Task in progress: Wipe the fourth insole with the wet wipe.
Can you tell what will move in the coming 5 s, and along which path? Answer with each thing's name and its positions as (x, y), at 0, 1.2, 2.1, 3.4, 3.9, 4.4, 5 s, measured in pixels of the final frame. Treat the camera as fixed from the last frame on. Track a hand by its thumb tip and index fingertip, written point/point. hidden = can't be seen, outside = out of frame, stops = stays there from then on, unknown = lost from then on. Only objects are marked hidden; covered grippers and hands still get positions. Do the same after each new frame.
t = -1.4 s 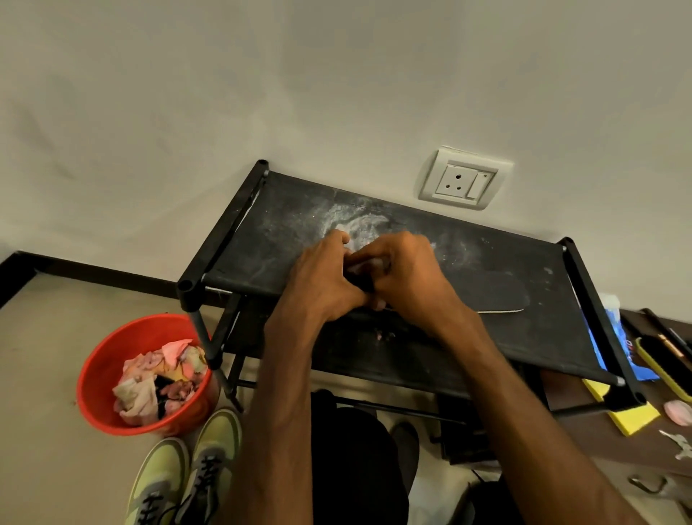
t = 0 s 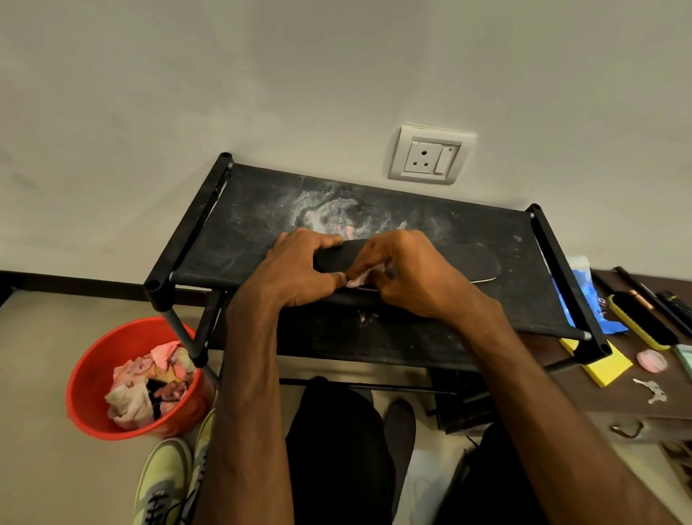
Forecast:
black insole with white edge: (416, 261) (407, 267) (405, 267) (422, 253) (422, 203) (318, 370) (269, 468)
crumpled wet wipe: (360, 278) (464, 274) (447, 267) (476, 242) (491, 262) (348, 432) (328, 460)
left hand: (352, 280)/(342, 234) (351, 278)/(345, 234) (365, 281)/(339, 231) (364, 267)/(361, 226) (374, 238)/(358, 207) (320, 469)/(246, 385) outside/(232, 500)
right hand: (375, 278)/(345, 274) (469, 271)/(451, 269) (449, 274)/(443, 260) (462, 246)/(462, 223) (460, 261)/(465, 242) (307, 448)/(318, 460) (303, 486)/(314, 492)

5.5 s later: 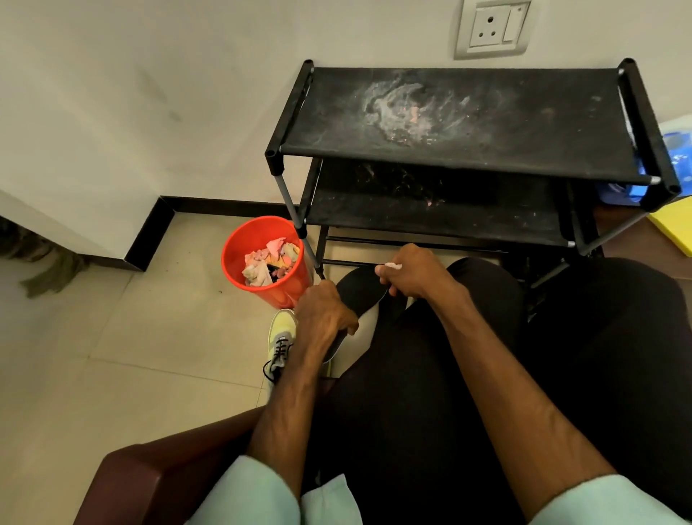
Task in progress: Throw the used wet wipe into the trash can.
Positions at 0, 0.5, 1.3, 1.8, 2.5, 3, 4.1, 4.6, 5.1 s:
black insole with white edge: (355, 298) (364, 305) (354, 306) (357, 302) (351, 321) stops
crumpled wet wipe: (391, 266) (387, 276) (381, 287) (375, 288) (351, 265) (336, 260) (332, 260) (322, 261) (286, 265)
left hand: (354, 327)/(333, 306) (371, 326)/(342, 307) (367, 323)/(345, 314) (373, 324)/(346, 313) (345, 285)/(344, 279) (344, 271)/(340, 250) (339, 258)/(331, 255) (328, 261)/(324, 259) (285, 263)/(278, 265)
right hand: (378, 266)/(385, 281) (385, 266)/(388, 277) (374, 284)/(377, 286) (365, 280)/(370, 284) (353, 265)/(356, 259) (344, 259)/(341, 261) (339, 249)/(337, 260) (328, 261)/(327, 256) (296, 265)/(291, 258)

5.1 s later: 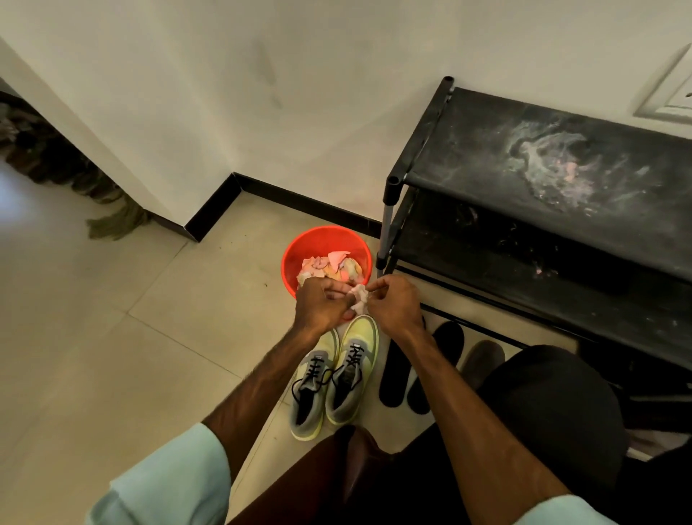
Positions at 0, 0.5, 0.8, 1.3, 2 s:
crumpled wet wipe: (359, 298) (330, 276) (326, 246) hidden hidden
left hand: (359, 296)/(350, 295) (328, 278)/(319, 276) (327, 253)/(319, 254) (323, 279)/(331, 284) (374, 306)/(382, 310)
right hand: (370, 301)/(367, 292) (352, 295)/(358, 292) (349, 299)/(349, 294) (353, 301)/(353, 301) (410, 304)/(406, 305)

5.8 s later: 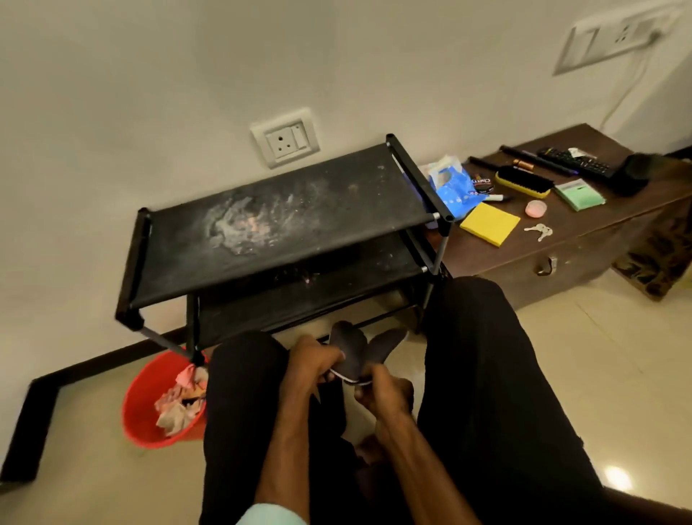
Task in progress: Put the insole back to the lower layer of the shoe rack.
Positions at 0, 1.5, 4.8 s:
grey-brown insole: (347, 350) (349, 280) (345, 284)
grey-brown insole: (381, 349) (383, 266) (385, 271)
left hand: (340, 362)/(332, 365) (354, 293)/(349, 298) (342, 409)/(340, 408)
right hand: (363, 368)/(357, 380) (391, 292)/(391, 294) unknown

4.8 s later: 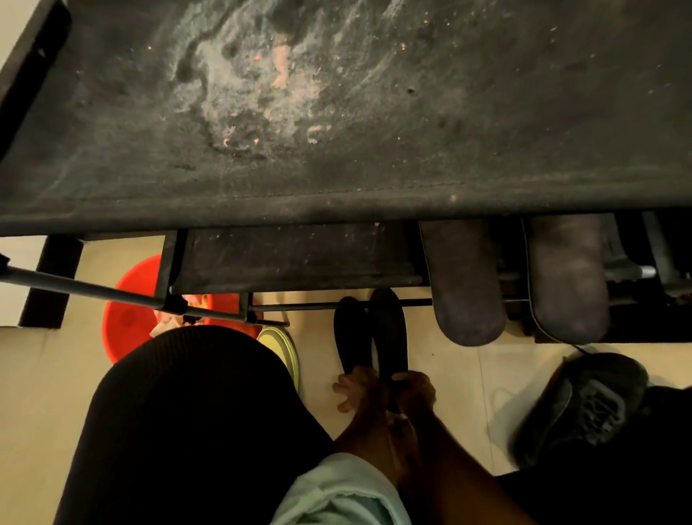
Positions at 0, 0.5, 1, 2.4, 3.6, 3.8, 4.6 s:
black insole with white edge: (353, 338) (368, 345) (373, 398) (190, 373) (227, 281) (236, 275) (229, 274)
black insole with white edge: hidden hidden (421, 422) (288, 345) (313, 267) (319, 263) (322, 258)
left hand: (375, 384)/(372, 379) (385, 372)/(380, 357) (387, 386)/(370, 376) (200, 373)/(223, 342) (243, 315)/(250, 315) (245, 310)/(254, 305) (238, 304)/(260, 313)

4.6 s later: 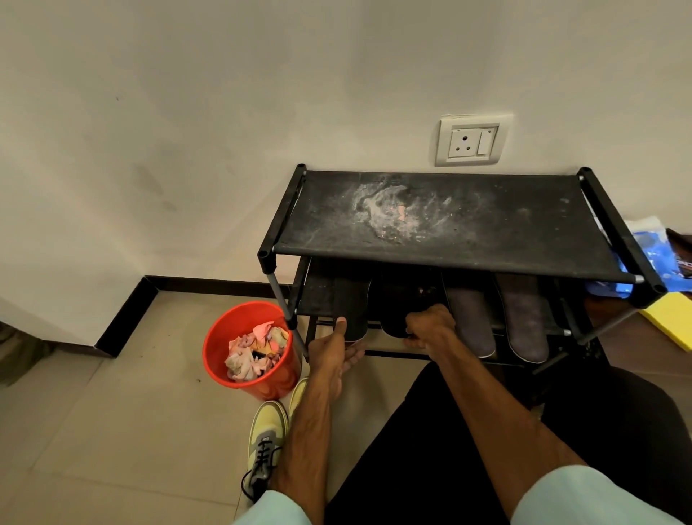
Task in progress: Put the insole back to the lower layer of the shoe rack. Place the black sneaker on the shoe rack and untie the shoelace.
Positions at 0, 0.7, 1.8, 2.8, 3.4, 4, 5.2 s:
black insole with white edge: (349, 302) (350, 300) (349, 299) (349, 301) (350, 303) (385, 334) hidden
black insole with white edge: (399, 302) (397, 299) (395, 297) (393, 303) (392, 307) (431, 338) hidden
black sneaker: hidden hidden hidden hidden hidden outside (621, 524)
left hand: (345, 322)/(350, 334) (356, 339)/(356, 342) (355, 338)/(355, 342) (353, 338)/(352, 338) (347, 331)/(317, 336) (616, 326)/(604, 310) unknown
right hand: (404, 327)/(409, 322) (402, 329)/(409, 320) (404, 328)/(408, 320) (402, 335)/(404, 332) (405, 322)/(412, 320) (618, 281)/(623, 295) outside

